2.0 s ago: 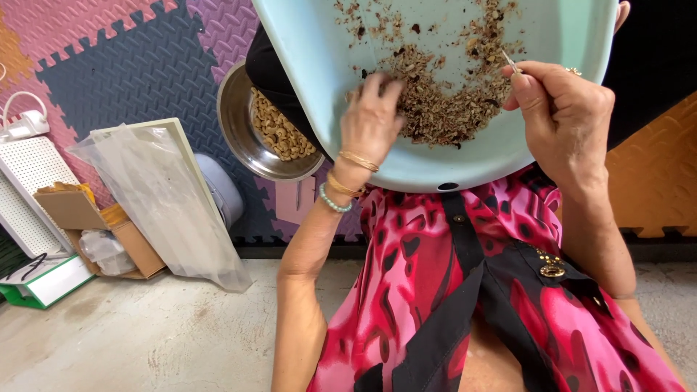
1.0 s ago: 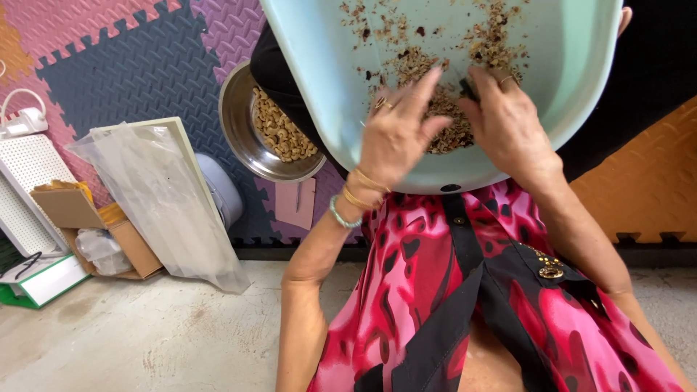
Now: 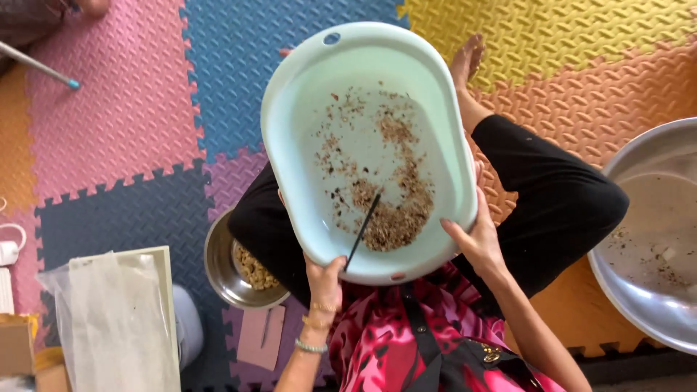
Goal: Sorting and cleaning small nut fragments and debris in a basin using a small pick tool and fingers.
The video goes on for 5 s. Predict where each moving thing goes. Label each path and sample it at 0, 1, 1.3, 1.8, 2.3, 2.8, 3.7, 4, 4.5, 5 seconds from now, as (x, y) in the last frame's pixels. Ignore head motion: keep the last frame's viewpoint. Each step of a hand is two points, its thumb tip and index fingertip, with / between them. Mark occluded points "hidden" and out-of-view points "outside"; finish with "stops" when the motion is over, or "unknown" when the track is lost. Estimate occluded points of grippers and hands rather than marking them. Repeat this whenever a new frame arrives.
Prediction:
light blue plastic basin: (370, 152) (353, 74) (385, 75) (387, 127) (438, 151) (422, 160) stops
black-handled pick knife: (363, 231) (361, 150) (387, 170) (400, 218) (418, 235) (482, 226) (495, 170) (499, 175) (491, 175) (492, 172)
left hand: (352, 257)/(317, 232) (336, 165)/(307, 153) (351, 191)/(336, 173) (369, 242)/(342, 214) (366, 209)/(360, 194) (408, 219)/(433, 190) (442, 158)/(447, 157) (426, 153)/(429, 157) (411, 166)/(424, 161) (393, 157)/(398, 149)
right hand: (438, 218)/(471, 179) (421, 120)/(439, 84) (469, 151)/(492, 84) (479, 201)/(500, 148) (443, 220)/(443, 199) (463, 210)/(464, 205) (491, 178)/(485, 170) (494, 179)/(489, 172) (485, 180)/(481, 172) (488, 177)/(483, 171)

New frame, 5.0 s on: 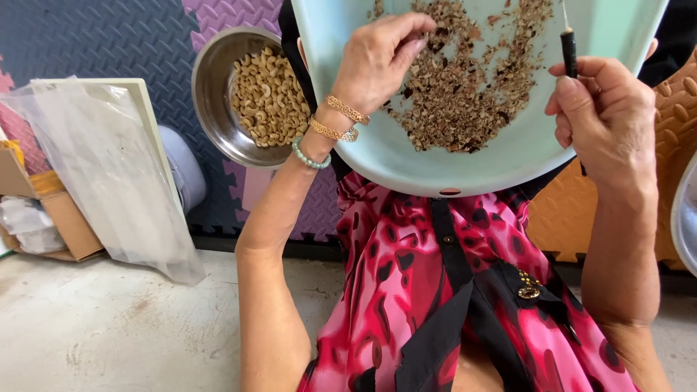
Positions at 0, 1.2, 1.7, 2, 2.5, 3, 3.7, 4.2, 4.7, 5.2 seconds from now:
black-handled pick knife: (572, 76) (514, 70) (510, 82) (503, 81) (495, 105) (498, 106) (504, 114) (511, 117) (509, 119) (540, 116)
small pale cashew fragment: hidden (480, 85) (483, 93) (473, 94) (468, 76) (465, 70) (471, 75) (477, 89) (478, 88) hidden
left hand: (424, 42)/(434, 28) (469, 89)/(481, 73) (475, 105)/(481, 86) (461, 106)/(466, 89) (455, 88)/(459, 71) (452, 79)/(454, 63) (459, 86)/(462, 76) (465, 92)/(466, 82) (466, 93)/(468, 83) (472, 112)/(475, 93)
right hand: (562, 83)/(558, 73) (491, 77)/(491, 81) (491, 89)/(491, 100) (485, 86)/(483, 97) (501, 111)/(494, 95) (503, 112)/(500, 96) (509, 121)/(503, 101) (518, 126)/(516, 103) (519, 124)/(510, 108) (525, 100)/(518, 73)

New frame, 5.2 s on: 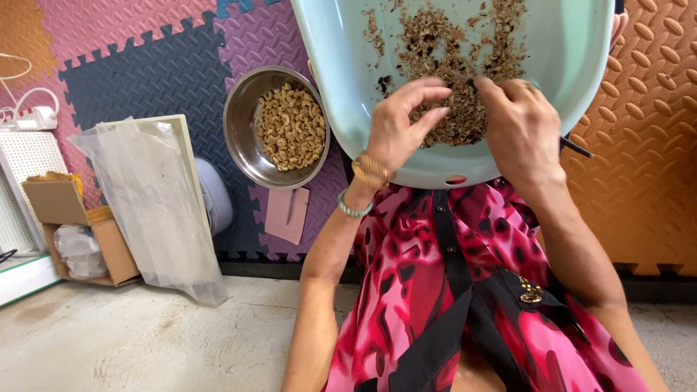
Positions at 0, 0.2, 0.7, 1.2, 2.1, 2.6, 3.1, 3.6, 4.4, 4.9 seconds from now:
light blue plastic basin: (452, 51) (452, 51) (442, 42) (450, 62) (436, 68) (424, 61) (467, 61) stops
black-handled pick knife: (512, 111) (513, 116) (512, 119) (512, 119) (512, 119) (512, 119) (512, 119) (546, 93) (554, 72) (536, 73)
left hand: (447, 112)/(447, 95) (375, 101)/(329, 79) (345, 128)/(307, 81) (336, 132)/(311, 75) (355, 139)/(320, 97) (346, 131)/(320, 89) (402, 87)/(393, 49) (417, 104)/(420, 107) (463, 60)/(464, 67) (444, 70)/(456, 70)
right hand: (495, 97)/(483, 74) (487, 100)/(474, 74) (568, 55)/(582, 56) (596, 54)/(600, 48) unknown

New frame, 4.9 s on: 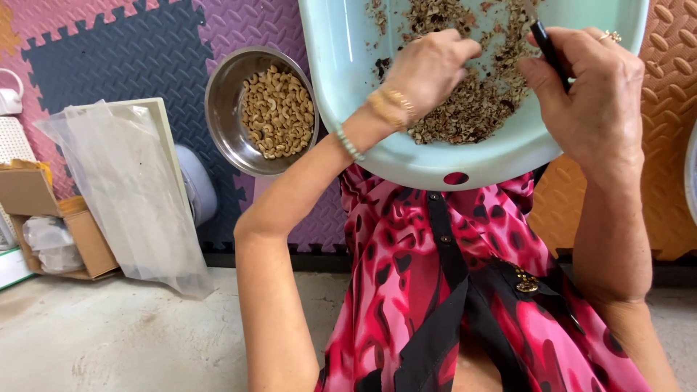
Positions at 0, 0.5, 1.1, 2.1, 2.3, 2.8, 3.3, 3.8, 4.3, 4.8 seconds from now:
black-handled pick knife: (555, 63) (540, 72) (529, 92) (523, 96) (516, 102) (515, 114) (519, 117) (525, 115) (529, 116) (529, 106)
cashew fragment with skin: hidden (494, 66) (495, 79) (488, 72) (475, 66) (466, 70) (467, 72) (467, 79) (465, 82) (479, 72)
left hand: (452, 55)/(465, 55) (491, 78)/(497, 62) (481, 98)/(487, 68) (478, 100)/(482, 61) (465, 94)/(468, 54) (452, 92)/(455, 57) (453, 95)/(456, 60) (454, 100)/(457, 66) (450, 100)/(457, 68) (462, 97)/(467, 68)
right hand: (529, 66)/(538, 39) (516, 78)/(522, 49) (511, 80)/(509, 76) (495, 83)/(498, 88) (501, 81)/(505, 68) (496, 103)/(496, 78) (497, 102)/(495, 83) (501, 97)/(493, 81) (507, 93)/(491, 80) (506, 87)/(504, 73)

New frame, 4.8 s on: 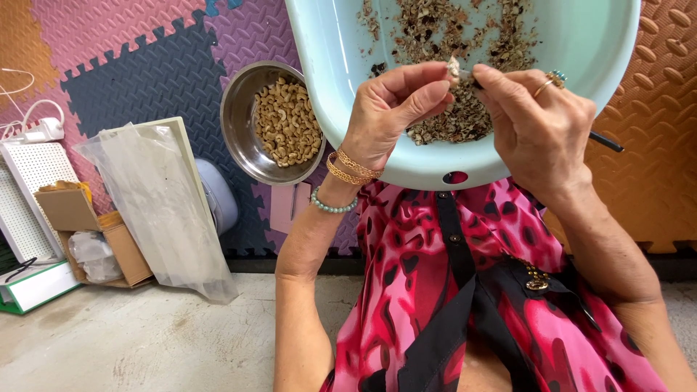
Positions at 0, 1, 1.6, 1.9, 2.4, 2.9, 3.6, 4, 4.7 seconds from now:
black-handled pick knife: (512, 98) (555, 75) (554, 68) (561, 68) (562, 63) (571, 65) (576, 61) (575, 55) (572, 56)
left hand: (439, 96)/(442, 68) (429, 73)/(438, 66) (414, 122)/(424, 113) (415, 52)/(428, 50) (428, 36)/(426, 29) (480, 43)/(487, 42) (491, 31)/(494, 42) (435, 79)/(443, 84) (398, 70)/(411, 78)
right hand: (487, 82)/(481, 68) (517, 51)/(518, 36) (526, 53)/(526, 32) (535, 51)/(533, 31) (536, 49)/(535, 28) (544, 42)/(542, 20) stops

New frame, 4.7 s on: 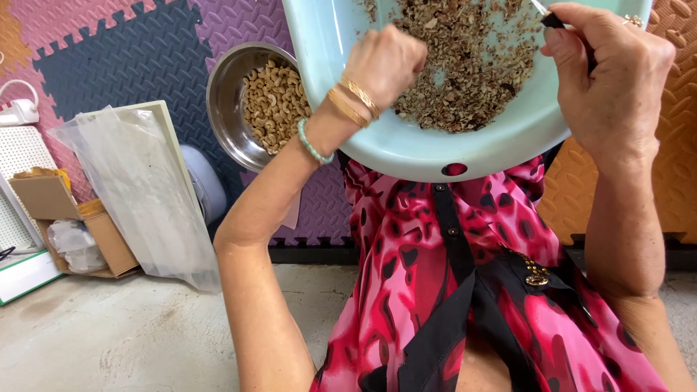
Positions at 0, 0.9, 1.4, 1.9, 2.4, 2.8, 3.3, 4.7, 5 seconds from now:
black-handled pick knife: (584, 49) (539, 65) (505, 77) (542, 58) (511, 67) (513, 74) (517, 76) (507, 69) (510, 83)
tiny cashew sliver: hidden hidden hidden hidden (484, 76) (485, 75) (483, 75) (462, 64) (462, 65)
left hand: (396, 60)/(409, 69) (406, 79)/(410, 84) (459, 90)/(464, 70) (460, 72)/(460, 83) (477, 87)/(484, 70) (475, 93)/(479, 71) (473, 95)/(477, 68) (454, 79)/(434, 57) (455, 84)/(445, 55)
right hand: (554, 32)/(554, 7) (510, 65)/(507, 36) (480, 86)/(482, 65) (516, 68)/(524, 48) (491, 84)/(495, 62) (493, 89)/(493, 67) (490, 85)/(494, 65) (496, 66)/(491, 54) (475, 84)/(479, 62)

